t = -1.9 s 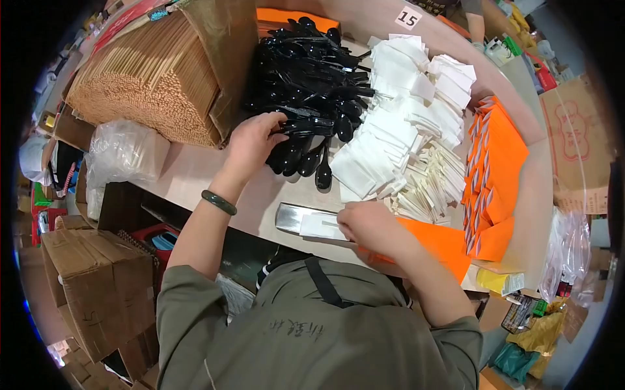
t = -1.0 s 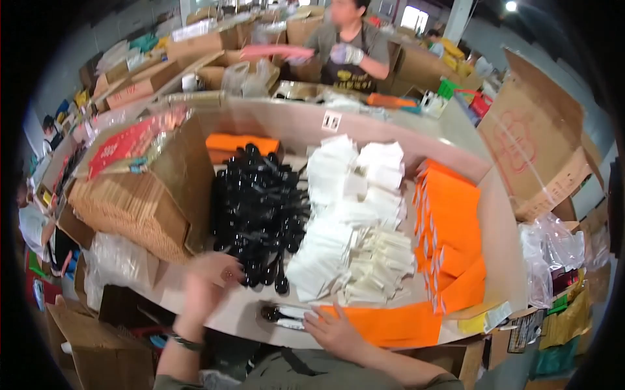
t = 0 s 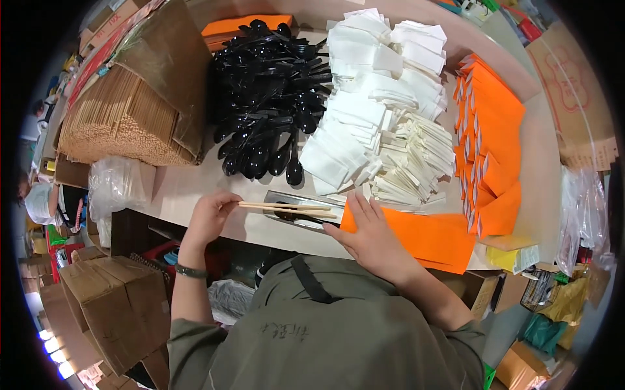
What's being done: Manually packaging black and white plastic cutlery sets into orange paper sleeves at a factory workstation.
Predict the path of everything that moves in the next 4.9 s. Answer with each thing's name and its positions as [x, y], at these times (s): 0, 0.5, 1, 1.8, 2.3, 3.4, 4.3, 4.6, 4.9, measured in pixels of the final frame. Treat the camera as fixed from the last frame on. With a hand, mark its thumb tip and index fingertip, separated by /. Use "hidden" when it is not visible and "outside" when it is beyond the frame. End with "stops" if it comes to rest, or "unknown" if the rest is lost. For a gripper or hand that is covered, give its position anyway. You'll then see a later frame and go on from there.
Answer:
metal loading scoop: [308, 213] [313, 215] [314, 220] [320, 225] [315, 215] stops
black plastic spoon: hidden hidden hidden hidden hidden [271, 191] [291, 211] [297, 217] [297, 217]
white folded napkin: hidden hidden hidden hidden hidden [307, 230] [328, 213] [314, 213] [314, 213]
pair of wooden chopsticks: [286, 209] [305, 201] hidden hidden hidden hidden hidden hidden hidden
orange paper sleeve: [410, 237] [402, 236] [428, 217] hidden hidden hidden hidden hidden hidden
paper-wrapped toothpick: hidden hidden hidden hidden [403, 173] [307, 222] hidden hidden hidden
left hand: [234, 205]/[238, 202] [303, 211]/[286, 192] [300, 233]/[302, 214] [289, 248]/[289, 223] [269, 207]/[265, 186] [264, 201]/[264, 190] [309, 237]/[313, 227] [125, 116]/[120, 114] [126, 104]/[125, 101]
right hand: [346, 240]/[330, 226] [339, 241]/[343, 220] [357, 237]/[354, 225] [361, 230]/[371, 234] [402, 179]/[407, 175] [320, 228]/[325, 227] [342, 252]/[335, 236] [333, 247]/[325, 229] [332, 253]/[324, 232]

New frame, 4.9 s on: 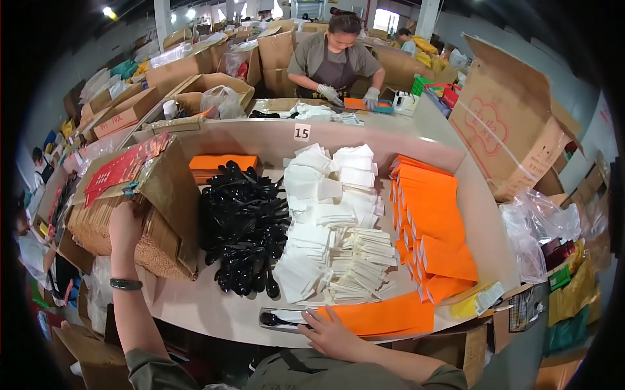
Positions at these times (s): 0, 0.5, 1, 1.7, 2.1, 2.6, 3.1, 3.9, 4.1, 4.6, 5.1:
metal loading scoop: [295, 321] [295, 321] [292, 324] [295, 295] [325, 310] [286, 331] [285, 320] stops
pair of wooden chopsticks: hidden [263, 319] [284, 312] hidden hidden hidden hidden hidden hidden hidden hidden
orange paper sleeve: [376, 317] [375, 313] [363, 318] [441, 267] [437, 271] hidden hidden hidden hidden hidden hidden
orange paper sleeve: hidden hidden hidden [379, 317] [383, 315] [369, 316] [380, 325] [373, 319] [365, 320] stops
left hand: [138, 212]/[136, 208] [219, 318]/[221, 317] [275, 316]/[263, 306] [273, 329]/[265, 312] [299, 346]/[298, 332] [278, 348]/[281, 318] [339, 341]/[344, 310] [344, 338]/[339, 291] [295, 312]/[286, 284] [240, 270]/[237, 261] [232, 267]/[229, 260]
right hand: [310, 344]/[301, 328] [325, 331]/[307, 323] [314, 336]/[317, 318] [392, 278]/[398, 270] [331, 331]/[342, 321] [303, 331]/[305, 328] [440, 286]/[436, 250] [371, 286]/[377, 279] [371, 279]/[377, 276] [351, 266]/[354, 263] [305, 288]/[306, 286]

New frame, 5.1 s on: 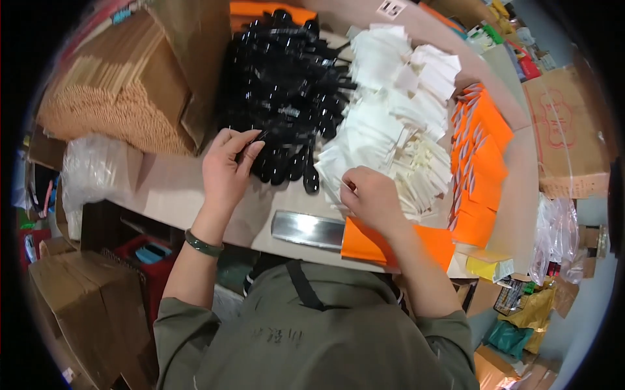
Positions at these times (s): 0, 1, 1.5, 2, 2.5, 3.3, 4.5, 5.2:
metal loading scoop: [312, 231] [312, 231] [312, 231] [312, 231] [322, 234] [330, 208] [312, 233] [312, 233]
black plastic spoon: [260, 139] [298, 223] [298, 223] [298, 223] [308, 232] hidden hidden hidden
white folded napkin: [339, 190] [325, 223] [325, 223] [325, 223] hidden hidden hidden hidden
pair of wooden chopsticks: hidden hidden hidden [289, 218] [310, 218] hidden hidden hidden
orange paper sleeve: [395, 246] [395, 246] [395, 246] [401, 241] [392, 247] [470, 222] hidden hidden
left hand: [260, 144]/[257, 133] [162, 115]/[162, 110] [103, 66]/[107, 56] [235, 218]/[235, 217] [302, 224]/[290, 211] [297, 249]/[289, 226] [277, 203]/[276, 180] [256, 147]/[254, 140]
right hand: [349, 189]/[349, 187] [331, 250]/[322, 231] [331, 252]/[324, 236] [346, 250]/[338, 232] [336, 252]/[343, 233] [421, 217]/[430, 212] [401, 187]/[405, 182] [353, 179]/[357, 181]

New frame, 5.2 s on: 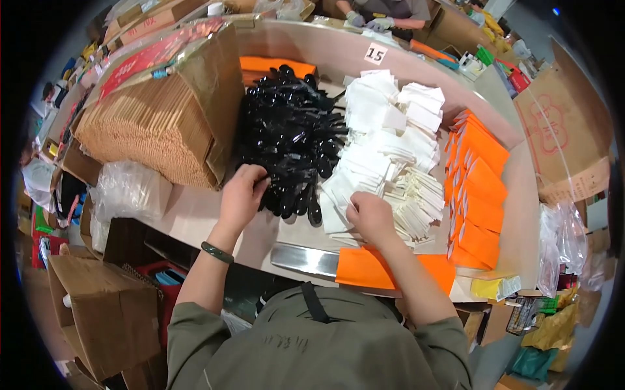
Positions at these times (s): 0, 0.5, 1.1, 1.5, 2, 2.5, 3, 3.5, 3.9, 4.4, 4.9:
metal loading scoop: [310, 260] [310, 260] [310, 260] [310, 260] [310, 260] [310, 260] [310, 260] [310, 260] [321, 249] [323, 258] [400, 303]
black plastic spoon: [266, 178] [286, 249] [308, 230] [301, 243] [311, 250] [314, 252] [314, 252] [314, 252] [313, 241] hidden hidden
white folded napkin: [340, 213] [306, 257] [307, 260] [308, 261] [333, 249] [333, 249] [333, 249] [333, 249] hidden hidden hidden
pair of wooden chopsticks: hidden hidden hidden hidden hidden hidden [145, 117] [297, 244] [315, 237] hidden hidden
orange paper sleeve: [386, 271] [386, 271] [386, 271] [386, 271] [386, 271] [386, 271] [386, 271] [403, 269] [402, 268] [409, 267] [478, 247]
left hand: [267, 184]/[265, 177] [282, 244]/[282, 240] [293, 240]/[293, 235] [287, 251]/[287, 245] [286, 252]/[290, 246] [160, 108]/[155, 95] [127, 159]/[129, 155] [253, 240]/[253, 237] [308, 244]/[299, 232] [309, 262]/[313, 249] [355, 314]/[363, 294]
right hand: [351, 211]/[355, 212] [315, 263]/[315, 259] [318, 255]/[317, 250] [311, 269]/[316, 266] [349, 269]/[352, 257] [328, 274]/[323, 258] [341, 274]/[331, 260] [348, 277]/[337, 263] [336, 273]/[342, 254] [333, 278]/[326, 266] [358, 281]/[363, 264]

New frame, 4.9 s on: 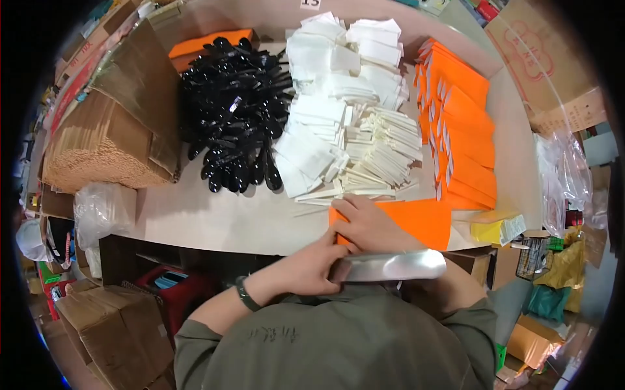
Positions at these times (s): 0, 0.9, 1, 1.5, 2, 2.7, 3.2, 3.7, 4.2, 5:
metal loading scoop: [389, 266] [278, 231] [278, 231] [278, 231] [278, 231] [278, 231] [278, 231] [278, 231] [278, 231] [298, 234]
black plastic spoon: hidden hidden hidden hidden [230, 203] [262, 220] [270, 230] [270, 230] [270, 230] hidden
white folded napkin: hidden hidden hidden hidden [312, 166] [275, 226] [286, 224] [286, 224] [286, 224] hidden
pair of wooden chopsticks: hidden hidden hidden hidden hidden hidden hidden [84, 118] [267, 226] hidden
orange paper sleeve: [400, 223] [375, 227] [375, 227] [375, 227] [375, 227] [375, 227] [375, 227] [375, 227] [386, 226] [394, 215]
left hand: [341, 285]/[346, 260] [257, 216]/[251, 197] [237, 204]/[233, 191] [208, 140]/[210, 132] [223, 218]/[225, 207] [246, 227]/[244, 223] [116, 123]/[111, 123] [79, 160]/[80, 156] [227, 229]/[229, 222] [285, 249]/[283, 217]
right hand: [338, 247]/[341, 228] [373, 181]/[377, 173] [374, 189]/[378, 182] [388, 156]/[389, 145] [325, 164]/[330, 163] [297, 230]/[298, 223] [308, 243]/[296, 230] [313, 247]/[299, 232] [317, 250]/[303, 235] [329, 237]/[328, 226]

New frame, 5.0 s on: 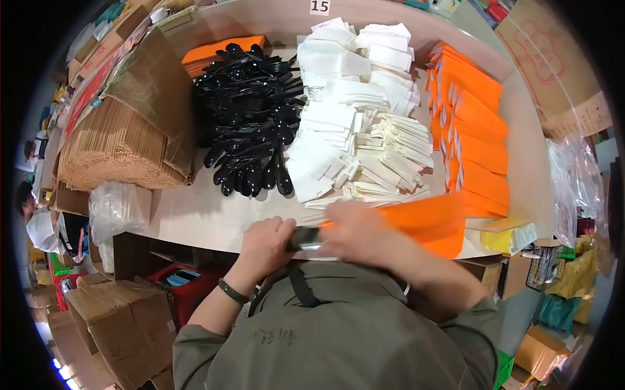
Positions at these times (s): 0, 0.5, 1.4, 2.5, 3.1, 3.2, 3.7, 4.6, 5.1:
metal loading scoop: [306, 238] [365, 237] [285, 239] [285, 239] [285, 239] [285, 239] [285, 239] [296, 232] [305, 236]
black plastic spoon: hidden hidden hidden [255, 177] [284, 238] [284, 238] [284, 238] [293, 235] hidden
white folded napkin: hidden hidden hidden [277, 233] [299, 232] [299, 232] [299, 232] hidden hidden
orange paper sleeve: [400, 221] [473, 194] hidden hidden hidden hidden hidden hidden hidden
orange paper sleeve: hidden [409, 230] [387, 238] [387, 238] [387, 238] [387, 238] [387, 238] [395, 237] [404, 227]
left hand: [294, 252]/[292, 221] [323, 273]/[326, 255] [261, 210]/[257, 197] [252, 185]/[249, 173] [187, 160]/[181, 152] [142, 125]/[138, 122] [131, 119]/[125, 121] [293, 230]/[276, 220] [297, 239]/[292, 219]
right hand: [337, 241]/[336, 231] [349, 247]/[356, 226] [389, 184]/[395, 181] [295, 240]/[296, 233] [325, 251]/[315, 242] [323, 249]/[314, 240] [332, 254]/[324, 246] [323, 252]/[323, 232] [329, 239]/[337, 230]

